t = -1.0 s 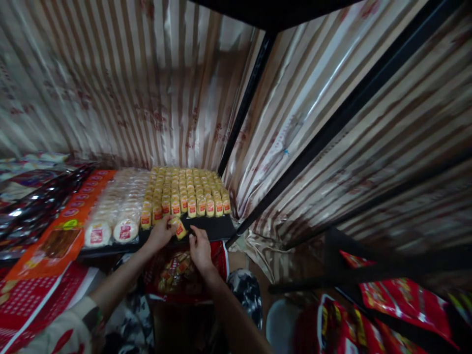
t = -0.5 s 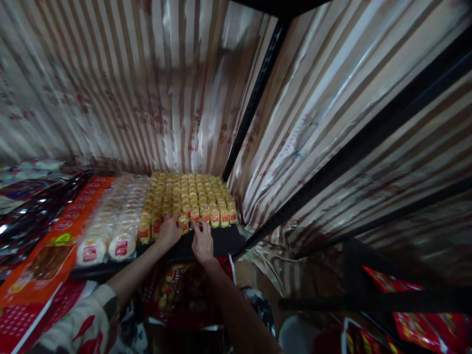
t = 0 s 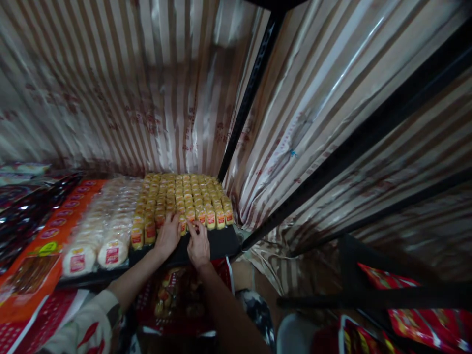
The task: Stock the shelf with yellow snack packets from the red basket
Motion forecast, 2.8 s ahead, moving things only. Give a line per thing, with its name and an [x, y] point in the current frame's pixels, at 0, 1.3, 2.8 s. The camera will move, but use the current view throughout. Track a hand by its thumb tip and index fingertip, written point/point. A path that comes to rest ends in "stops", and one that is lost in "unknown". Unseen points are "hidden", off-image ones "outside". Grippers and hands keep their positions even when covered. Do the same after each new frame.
left hand: [179, 223]/[182, 212] [181, 230]/[186, 221] [181, 231]/[185, 220]

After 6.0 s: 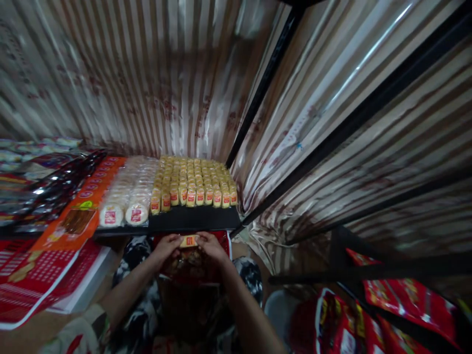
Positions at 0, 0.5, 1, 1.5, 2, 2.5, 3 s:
yellow snack packet with red label: [190, 241] [189, 228] [188, 214] [181, 206] [183, 205] [184, 201] [185, 200]
left hand: [186, 236]/[184, 241] [183, 238]/[182, 235] [179, 219]/[178, 213] [179, 210]/[178, 207] [182, 207]/[179, 206] [183, 203]/[179, 201] [184, 201]/[182, 204]
right hand: [194, 238]/[193, 236] [190, 232]/[191, 228] [189, 220]/[186, 214] [185, 212]/[184, 205] [189, 210]/[185, 200] [194, 211]/[189, 200] [194, 213]/[190, 200]

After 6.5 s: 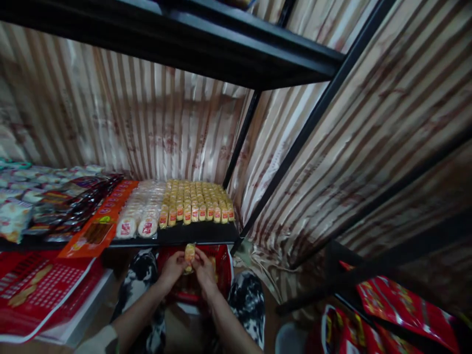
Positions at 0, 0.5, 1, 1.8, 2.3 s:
yellow snack packet with red label: [190, 257] [177, 234] [178, 218] [182, 214] [182, 211]
left hand: [191, 261]/[189, 257] [175, 236]/[174, 236] [177, 223]/[175, 222] [180, 217]/[178, 217] [181, 220]/[182, 218]
right hand: [191, 260]/[191, 250] [193, 239]/[187, 229] [191, 226]/[185, 214] stops

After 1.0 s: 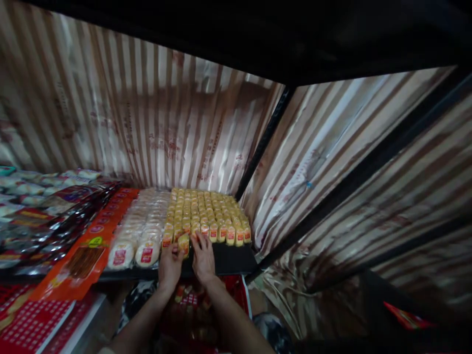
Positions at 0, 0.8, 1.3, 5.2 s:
left hand: [181, 250]/[179, 246] [185, 241]/[182, 240] [186, 244]/[187, 240] unknown
right hand: [198, 253]/[191, 236] [201, 256]/[195, 236] [199, 255]/[194, 236] [209, 300]/[209, 292]

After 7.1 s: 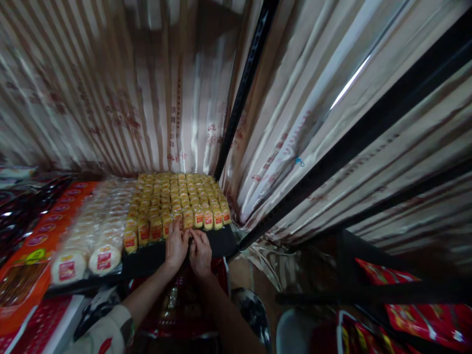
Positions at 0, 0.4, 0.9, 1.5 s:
left hand: [185, 229]/[182, 218] [185, 231]/[186, 229] [186, 232]/[190, 229] [185, 239]/[190, 235]

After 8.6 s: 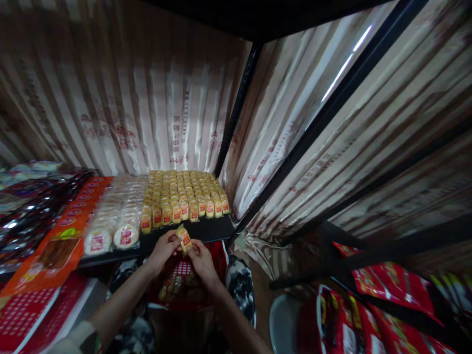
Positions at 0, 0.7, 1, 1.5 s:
yellow snack packet with red label: [184, 239] [185, 215] stops
left hand: [185, 238]/[184, 235] [181, 215]/[182, 211] [183, 215]/[184, 209] [184, 217]/[185, 213]
right hand: [187, 246]/[186, 244] [196, 227]/[193, 215] stops

